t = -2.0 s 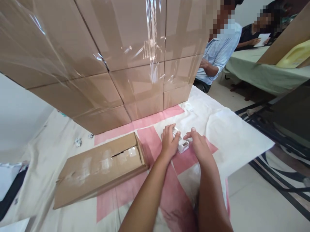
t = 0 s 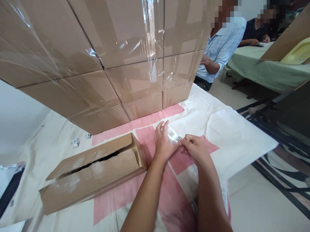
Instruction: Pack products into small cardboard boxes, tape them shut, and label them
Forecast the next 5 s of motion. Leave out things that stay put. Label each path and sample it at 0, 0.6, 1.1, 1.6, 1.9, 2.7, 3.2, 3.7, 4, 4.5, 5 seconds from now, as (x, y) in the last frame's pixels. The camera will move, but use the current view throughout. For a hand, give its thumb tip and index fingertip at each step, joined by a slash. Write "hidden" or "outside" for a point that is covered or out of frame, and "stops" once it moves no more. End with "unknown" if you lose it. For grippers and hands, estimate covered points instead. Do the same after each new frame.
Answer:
small cardboard box with tape marks: (94, 171) (94, 171) (94, 171) (94, 171) (94, 171) (94, 171) (94, 171) (94, 171) (108, 168) (102, 169) (102, 169)
piece of clear tape: hidden hidden hidden hidden hidden (181, 140) (183, 137) (138, 145) (91, 153) (122, 151) (122, 154)
left hand: (180, 140)/(168, 120) (181, 143)/(177, 125) (177, 138)/(178, 128) (177, 138)/(178, 128) (178, 137)/(176, 127) (175, 132)/(175, 130) (186, 136)/(189, 131) (155, 150)/(166, 141) (81, 141)/(77, 117) (120, 145)/(122, 146) (119, 145)/(122, 149)
right hand: (182, 141)/(189, 146) (182, 142)/(190, 146) (182, 139)/(190, 145) (182, 139)/(189, 145) (182, 140)/(190, 145) (192, 136)/(189, 142) (185, 139)/(184, 141) unknown

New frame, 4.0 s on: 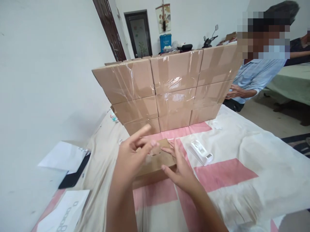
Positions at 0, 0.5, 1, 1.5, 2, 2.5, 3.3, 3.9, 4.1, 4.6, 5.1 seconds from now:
piece of clear tape: (156, 148) (165, 153) (165, 154) (165, 152) (163, 155) (165, 152) (164, 150) hidden hidden hidden hidden
white label sheet: (65, 211) (65, 211) (65, 211) (65, 211) (65, 211) (65, 211) (65, 211) (62, 215) (62, 217) (66, 225) outside
left hand: (156, 139)/(148, 125) (164, 148)/(165, 149) (165, 147)/(166, 152) (165, 149)/(168, 152) (168, 150)/(166, 152) (165, 151)/(165, 152) (159, 140)/(160, 140) (73, 219)/(54, 218) (70, 226)/(59, 219) outside/(64, 222) outside
right hand: (163, 165)/(174, 138) (163, 165)/(176, 138) (162, 166)/(177, 138) (162, 166)/(178, 138) (162, 166)/(178, 138) (162, 166)/(177, 138) (166, 163)/(164, 159) (169, 174)/(166, 174) (152, 204)/(147, 209) outside outside

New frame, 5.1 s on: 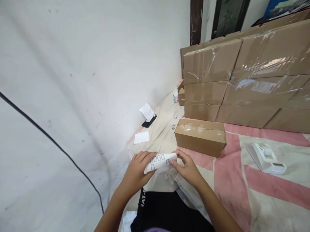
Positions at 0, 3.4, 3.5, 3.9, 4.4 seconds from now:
white label sheet: (160, 162) (168, 141) (170, 142) (182, 136) (184, 152)
right hand: (170, 160)/(169, 157) (184, 155)/(187, 157) (187, 151)/(191, 155) (191, 150)/(194, 155) (189, 157)/(193, 162)

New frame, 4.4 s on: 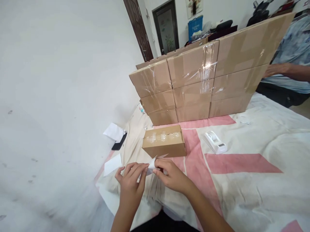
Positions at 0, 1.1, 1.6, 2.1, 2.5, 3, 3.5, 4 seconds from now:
white label sheet: (152, 166) (119, 156) stops
small sticker label: hidden (161, 168) (156, 168) (199, 142) (191, 140) stops
left hand: (144, 169)/(148, 164) (123, 153)/(122, 157) unknown
right hand: (155, 171)/(158, 175) (158, 168)/(158, 172) (154, 171)/(152, 165) (196, 143)/(193, 146) (191, 143)/(188, 143) (189, 147)/(186, 149) (188, 150)/(185, 151) (188, 151)/(184, 151)

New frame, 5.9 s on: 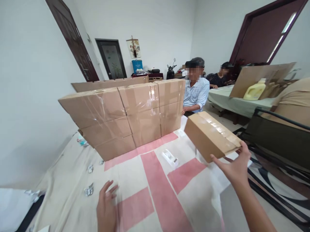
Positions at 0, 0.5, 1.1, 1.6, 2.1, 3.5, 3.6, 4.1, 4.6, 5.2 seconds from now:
small cardboard box with tape marks: (212, 135) (192, 121) (180, 118) (180, 118) (180, 118) (180, 118) (180, 118) (180, 118) hidden hidden
small open cardboard box: hidden hidden (71, 129) (80, 127) (72, 131) (114, 220) (108, 228) (103, 218) (107, 200) (105, 204)
pink and blue wet wipes pack: hidden hidden (56, 135) (66, 137) (53, 139) outside (7, 210) (76, 185) (106, 198) (106, 200)
right hand: (210, 156)/(237, 141) (190, 129)/(205, 121) (96, 156)/(89, 145) (67, 140)/(75, 136) (61, 147)/(66, 148) (147, 219)/(134, 231) (146, 215)/(139, 225) (145, 208)/(146, 209) (144, 213)/(145, 209) (146, 212)/(144, 208)

